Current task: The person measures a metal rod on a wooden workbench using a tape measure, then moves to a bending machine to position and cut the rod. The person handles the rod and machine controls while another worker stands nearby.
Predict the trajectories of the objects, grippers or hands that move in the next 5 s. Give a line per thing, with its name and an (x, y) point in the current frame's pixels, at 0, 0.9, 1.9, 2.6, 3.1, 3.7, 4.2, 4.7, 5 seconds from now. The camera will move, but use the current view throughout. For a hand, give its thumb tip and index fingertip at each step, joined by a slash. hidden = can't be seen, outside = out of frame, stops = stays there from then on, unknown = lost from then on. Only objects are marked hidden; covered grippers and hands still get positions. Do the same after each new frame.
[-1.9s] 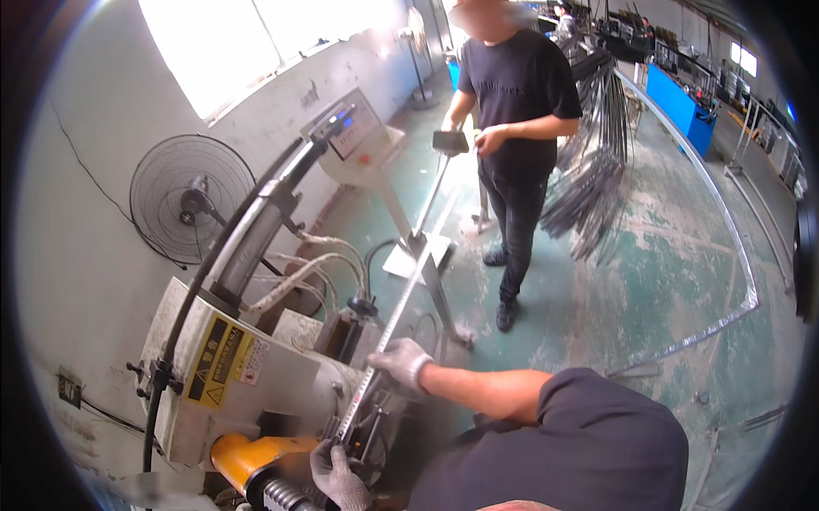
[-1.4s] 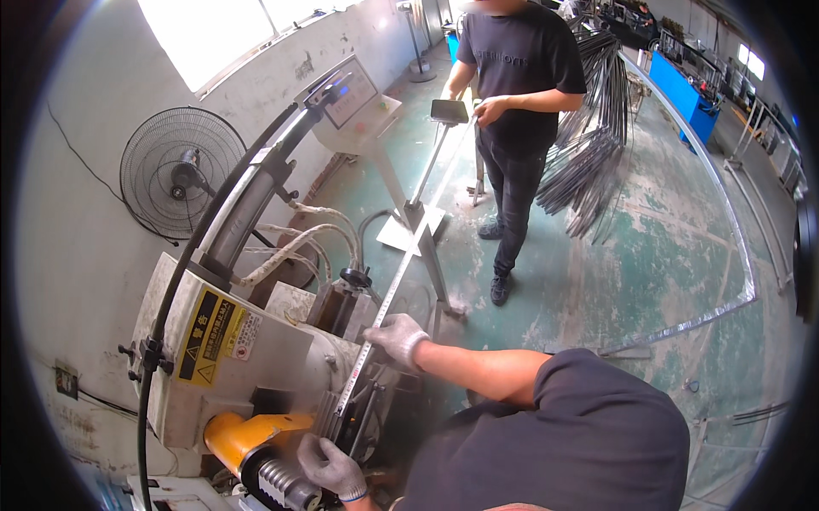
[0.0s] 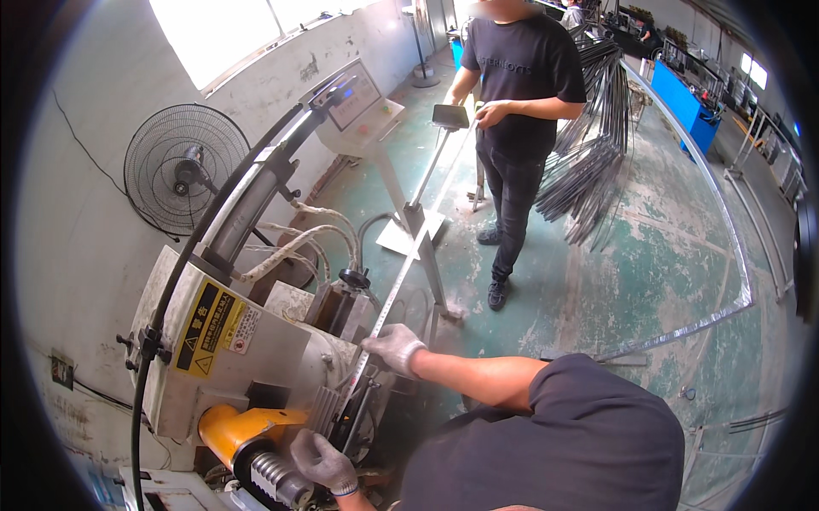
green tape measure with white blade: (407, 266) (406, 267) (407, 270) (407, 282) (399, 296) (394, 296) (398, 292) stops
left hand: (315, 438)/(307, 433) (368, 425)/(362, 416) (384, 422)/(383, 416) (384, 424)/(384, 419) (404, 424)/(399, 416) (345, 455)/(341, 449) (330, 481)/(323, 476) (330, 473)/(324, 469) (328, 473)/(323, 469)
right hand: (362, 343)/(371, 346) (366, 351)/(373, 354) (365, 358)/(370, 362) (370, 335)/(384, 339) (376, 344)/(384, 345) (362, 359)/(369, 358) stops

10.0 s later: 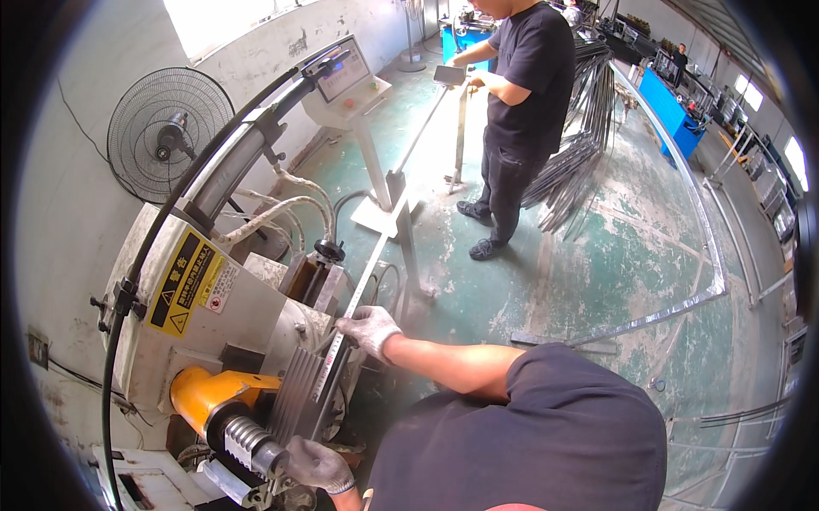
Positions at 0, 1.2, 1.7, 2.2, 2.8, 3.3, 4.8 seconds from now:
green tape measure with white blade: (379, 247) (380, 247) (380, 245) (376, 246) (371, 266) (379, 250) (380, 247)
right hand: (336, 322)/(343, 326) (337, 322)/(344, 326) (338, 323)/(344, 327) (336, 321)/(343, 323) (344, 316)/(350, 315) (345, 318)/(357, 314) (339, 322)/(343, 325)

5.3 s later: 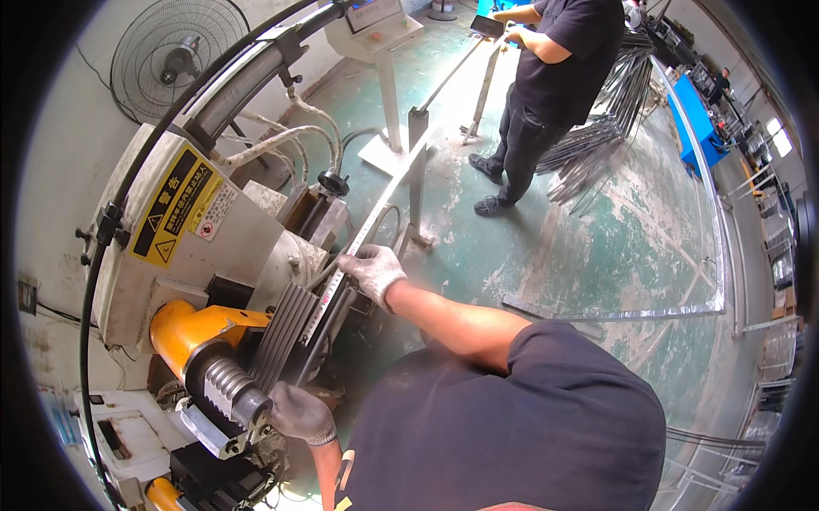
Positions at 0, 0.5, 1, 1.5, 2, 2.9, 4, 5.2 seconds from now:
green tape measure with white blade: (394, 183) (394, 181) (395, 192) (472, 91) (454, 111) hidden hidden (271, 179)
left hand: (286, 388)/(283, 382) (287, 388)/(282, 382) (348, 369)/(330, 350) (334, 198)/(343, 202) (390, 170)/(396, 173) (276, 311)/(273, 312) (283, 295)/(279, 296) (281, 294)/(274, 290)
right hand: (339, 259)/(343, 262) (339, 260)/(343, 262) (343, 268)/(346, 268) (504, 134)/(470, 116) (499, 101)/(468, 83) (138, 164)/(148, 127) (132, 192)/(127, 189) (263, 193)/(265, 164)

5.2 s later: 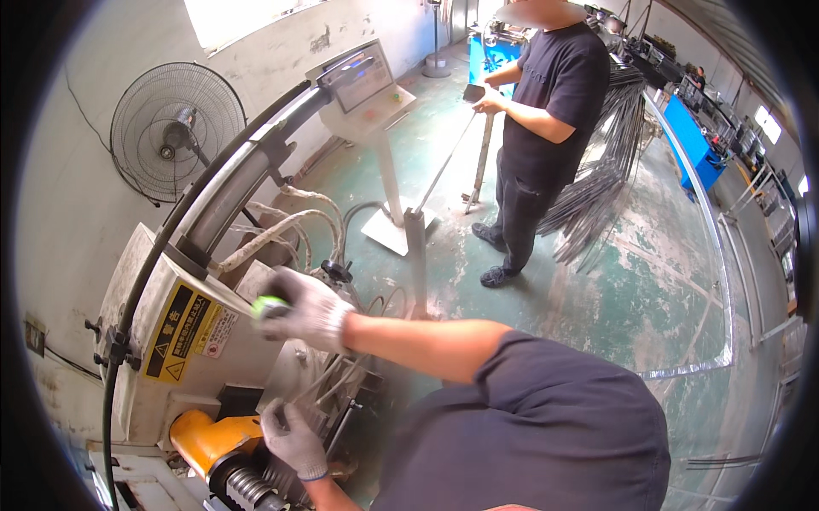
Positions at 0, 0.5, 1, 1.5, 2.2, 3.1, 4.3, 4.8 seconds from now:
green tape measure with white blade: (269, 308) (386, 316) (381, 334) (381, 350) (384, 364) (388, 368) hidden hidden
left hand: (289, 406)/(283, 402) (388, 330)/(367, 310) (401, 348)/(370, 322) (403, 354)/(371, 327) (416, 367)/(378, 342) (416, 369)/(383, 347) (297, 413)/(282, 405) (297, 416)/(281, 407)
right hand: (262, 332)/(261, 297) (378, 321)/(388, 307) (379, 334)/(380, 327) (379, 344)/(374, 338) (385, 358)/(381, 354) (389, 362)/(385, 359) (108, 252)/(110, 228) (133, 269)/(145, 253)

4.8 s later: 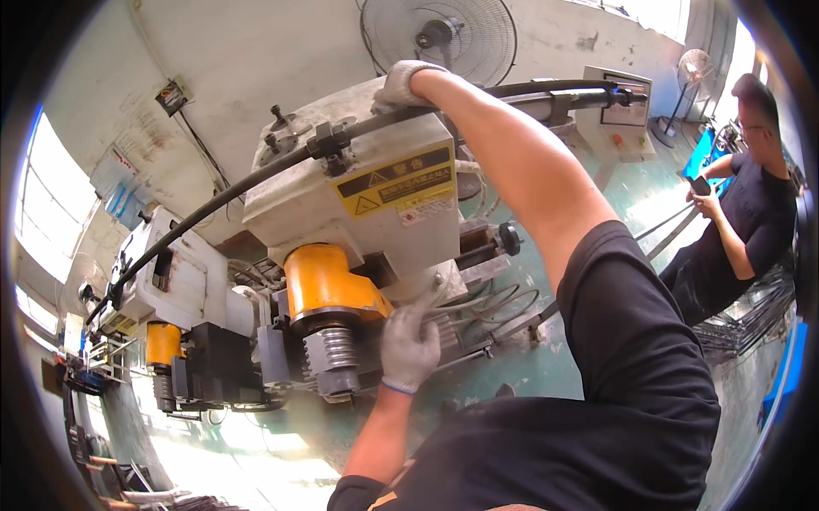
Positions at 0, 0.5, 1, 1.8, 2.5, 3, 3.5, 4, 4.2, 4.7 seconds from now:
left hand: (431, 324)/(427, 306) (433, 321)/(431, 307) (435, 326)/(434, 313) outside outside outside outside outside outside outside
right hand: (381, 102)/(396, 99) (471, 300)/(480, 284) (536, 437)/(540, 435) (488, 476)/(494, 471) outside outside outside outside outside outside

